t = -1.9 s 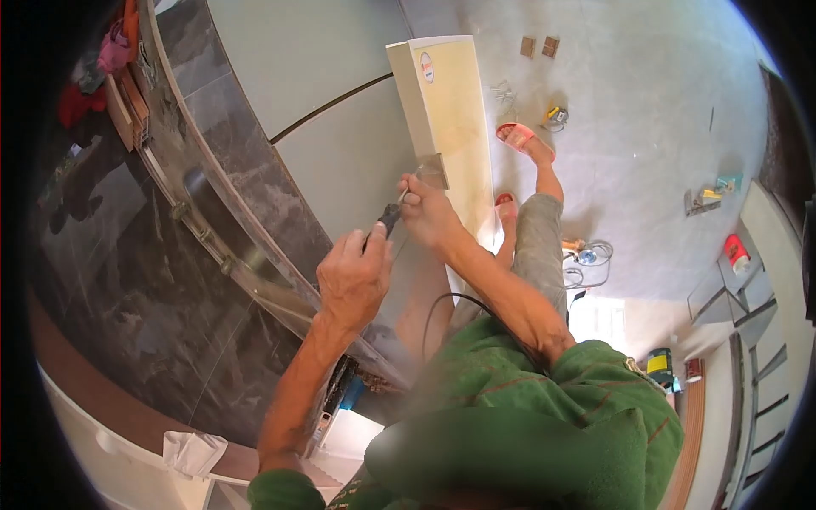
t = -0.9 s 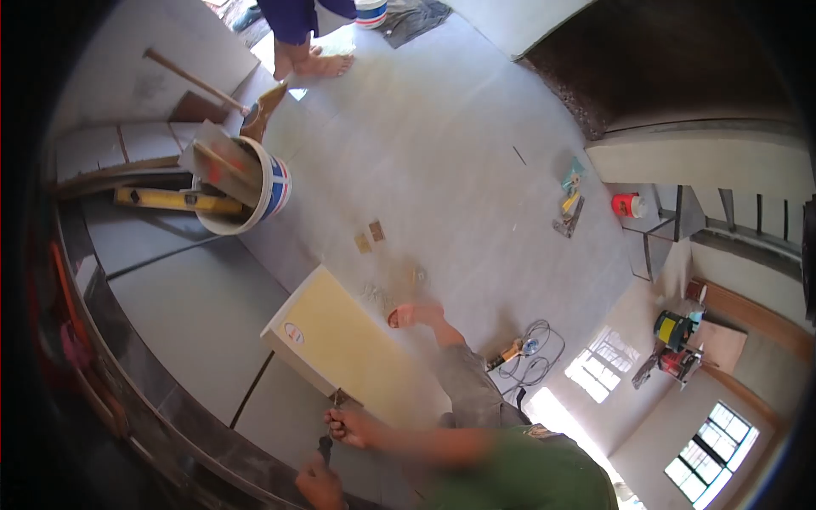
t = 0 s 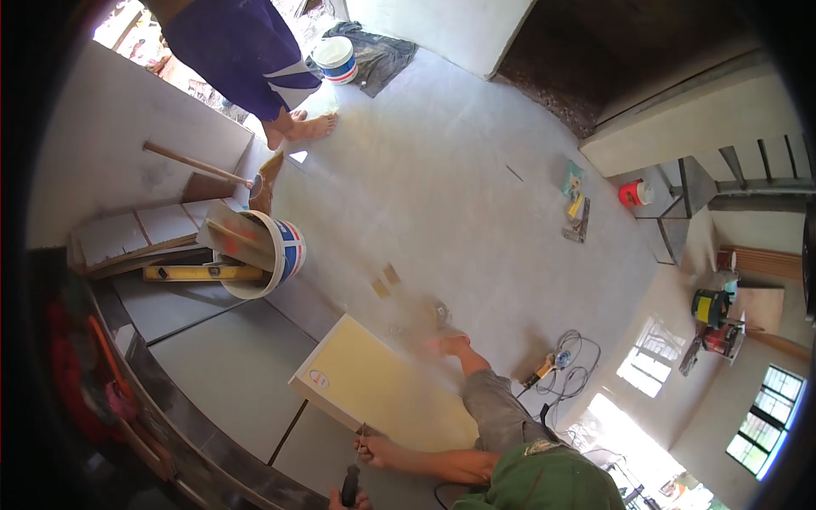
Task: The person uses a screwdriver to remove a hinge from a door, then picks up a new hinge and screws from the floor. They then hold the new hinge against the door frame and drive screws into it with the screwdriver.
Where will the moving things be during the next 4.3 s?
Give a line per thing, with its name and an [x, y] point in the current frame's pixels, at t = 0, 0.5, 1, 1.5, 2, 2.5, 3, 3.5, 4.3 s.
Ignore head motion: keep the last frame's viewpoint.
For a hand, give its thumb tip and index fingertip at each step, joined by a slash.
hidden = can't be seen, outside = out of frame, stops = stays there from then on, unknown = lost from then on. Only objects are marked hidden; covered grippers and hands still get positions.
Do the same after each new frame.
left hand: [343, 492]/[352, 492] [348, 491]/[356, 496] [344, 489]/[356, 496] [328, 481]/[347, 490] [334, 487]/[341, 486] [329, 482]/[336, 484] [337, 476]/[346, 481] [341, 472]/[339, 473] [345, 474]/[352, 471]

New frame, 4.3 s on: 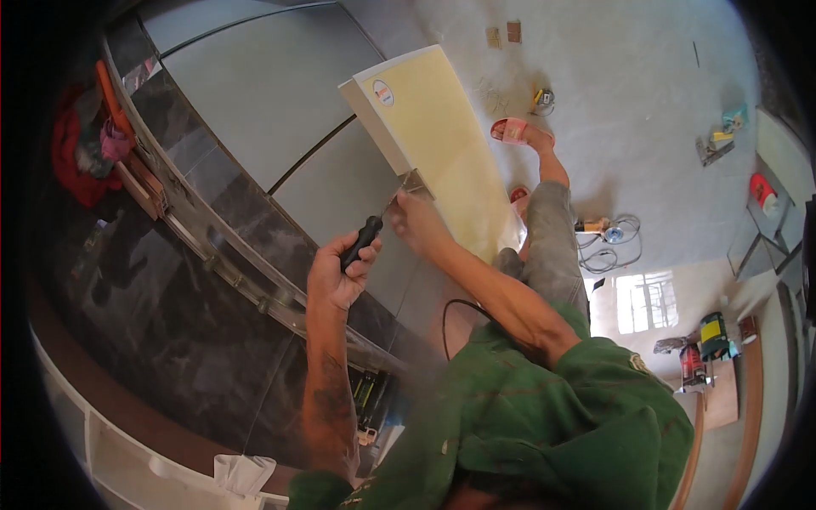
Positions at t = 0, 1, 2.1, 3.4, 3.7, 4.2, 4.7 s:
black-handled screwdriver: [369, 231] [368, 226] [387, 233] [383, 231] [382, 233] [384, 235] [404, 223]
metal butt hinge: [420, 191] [420, 193] [456, 187] [456, 186] [454, 188] [462, 186] [467, 184]
left hand: [362, 239]/[372, 236] [373, 238]/[376, 241] [380, 223]/[386, 230] [376, 220]/[382, 228] [373, 222]/[381, 226] [373, 219]/[379, 222] [390, 211]/[398, 214]
right hand: [397, 193]/[394, 198] [415, 203]/[430, 189] [436, 201]/[447, 181] [447, 189]/[451, 176] [443, 199]/[447, 180] [436, 201]/[446, 186] [445, 204]/[446, 161]

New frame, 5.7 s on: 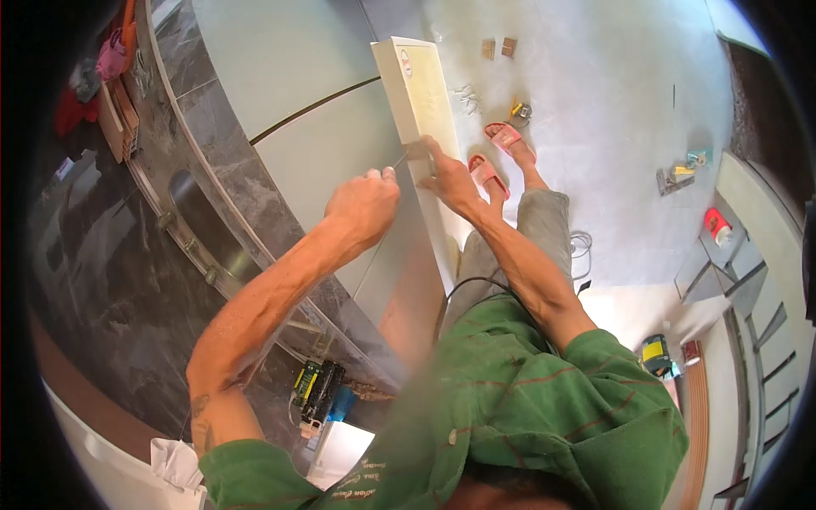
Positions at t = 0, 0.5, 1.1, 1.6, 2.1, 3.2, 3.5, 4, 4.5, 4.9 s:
black-handled screwdriver: [389, 172] [374, 189] [365, 191] [360, 193] [369, 190] [373, 184] [375, 180] [373, 189] [383, 175] [374, 241]
left hand: [389, 189]/[384, 179] [372, 203]/[370, 198] [363, 200]/[356, 189] [360, 201]/[357, 201] [372, 198]/[373, 195] [367, 181]/[365, 175] [379, 189]/[378, 191] [366, 177]/[369, 184] [372, 197]/[371, 177] [378, 214]/[377, 191]
right hand: [425, 186]/[429, 137] [417, 186]/[418, 141] [411, 186]/[412, 140] [408, 183]/[408, 141] [416, 183]/[418, 139] [425, 185]/[425, 142] [422, 183]/[422, 141] [418, 184]/[420, 140] [421, 182]/[423, 140] [424, 181]/[425, 134]

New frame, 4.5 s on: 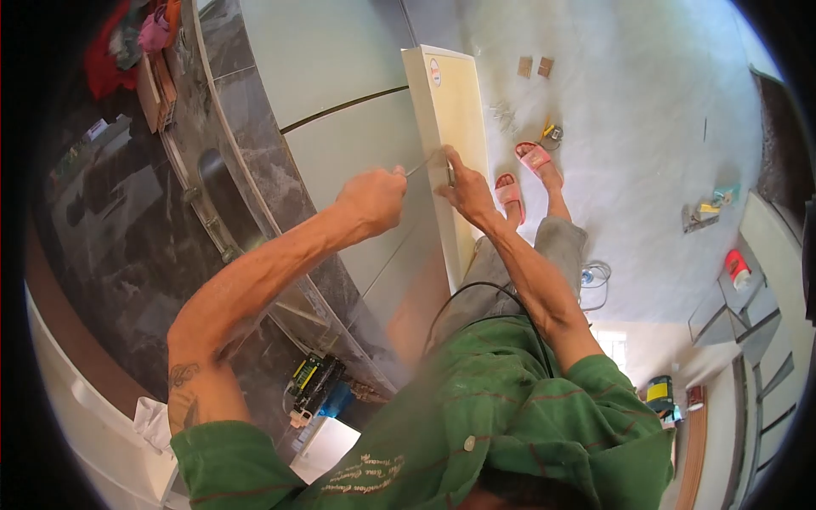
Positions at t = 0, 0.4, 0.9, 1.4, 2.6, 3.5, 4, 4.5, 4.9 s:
black-handled screwdriver: [403, 177] [387, 241] [373, 301] [411, 283] [402, 255] [388, 207] [394, 183] [399, 186] [408, 184]
metal butt hinge: [450, 175] [455, 168] [463, 163] [467, 160] [424, 161] [439, 162] [445, 168] [456, 176] [467, 179]
left hand: [389, 197]/[391, 178] [392, 214]/[393, 191] [375, 310]/[374, 296] [421, 293]/[414, 291] [412, 263]/[401, 259] [402, 209]/[398, 206] [407, 189]/[401, 188] [419, 187]/[409, 188] [427, 189]/[418, 186]
right hand: [441, 190]/[447, 148] [444, 189]/[450, 143] [427, 224]/[441, 189] [428, 200]/[453, 167] [389, 193]/[408, 186] [397, 190]/[403, 151] [432, 190]/[433, 185] [436, 186]/[439, 183] [440, 184]/[445, 184]

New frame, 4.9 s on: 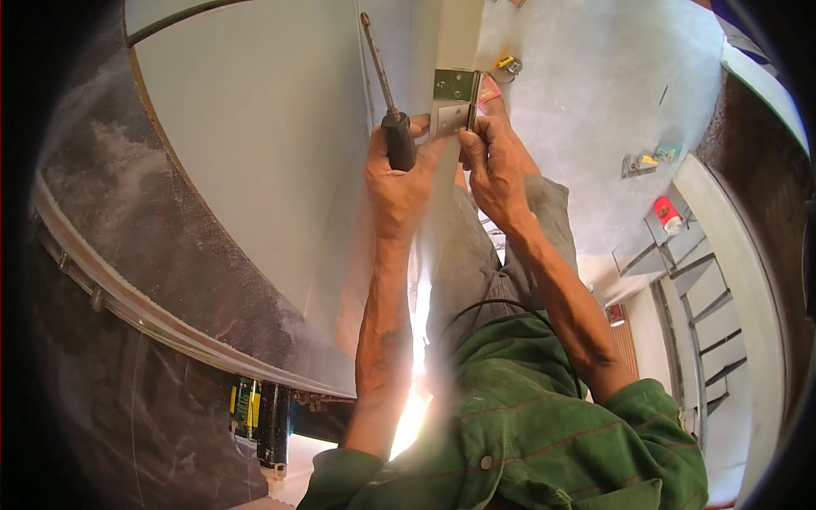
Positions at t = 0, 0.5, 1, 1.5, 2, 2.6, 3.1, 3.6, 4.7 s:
black-handled screwdriver: [395, 127] [419, 133] [435, 135] [438, 131] [432, 133] [421, 126] [370, 144] [367, 224] hidden
metal butt hinge: [454, 119] [476, 128] [484, 134] [479, 130] [477, 119] [472, 116] [331, 116] stops
left hand: [438, 139]/[417, 133] [461, 145]/[435, 137] [485, 156]/[446, 138] [489, 153]/[446, 138] [477, 140]/[446, 139] [464, 126]/[444, 136] [420, 145]/[396, 148] [381, 229]/[354, 219] [484, 257]/[465, 245]
right hand: [464, 131]/[466, 131] [481, 132]/[471, 132] [489, 130]/[476, 136] [487, 128]/[480, 135] [490, 131]/[483, 138] [479, 129]/[487, 132] [420, 160]/[452, 153] [350, 164]/[383, 154] [542, 145]/[548, 148]

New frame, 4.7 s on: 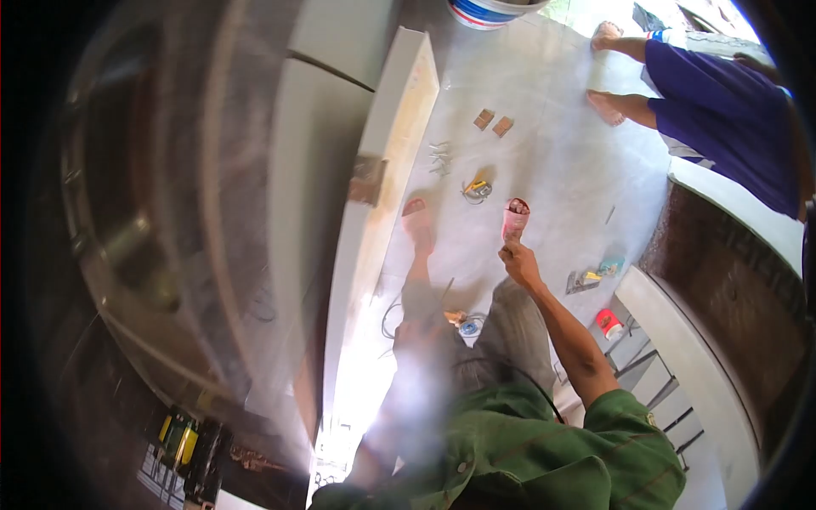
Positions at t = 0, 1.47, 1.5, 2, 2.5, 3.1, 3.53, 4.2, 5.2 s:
black-handled screwdriver: hidden [452, 290] [456, 294] [481, 356] [390, 404] [397, 375] [454, 337] [463, 374] [621, 211]
left hand: [446, 333]/[431, 322] [464, 292]/[448, 295] [469, 294]/[453, 296] [491, 366]/[476, 357] [408, 423]/[400, 407] [408, 399]/[412, 391] [457, 372]/[453, 360] [471, 399]/[465, 388] [638, 233]/[621, 220]
right hand: [500, 252]/[504, 255] [488, 225]/[488, 226] [491, 229]/[491, 231] [478, 264]/[475, 270] [381, 360]/[379, 349] [394, 290]/[392, 295] [473, 237]/[468, 248] [467, 325]/[465, 324] [599, 134]/[602, 149]

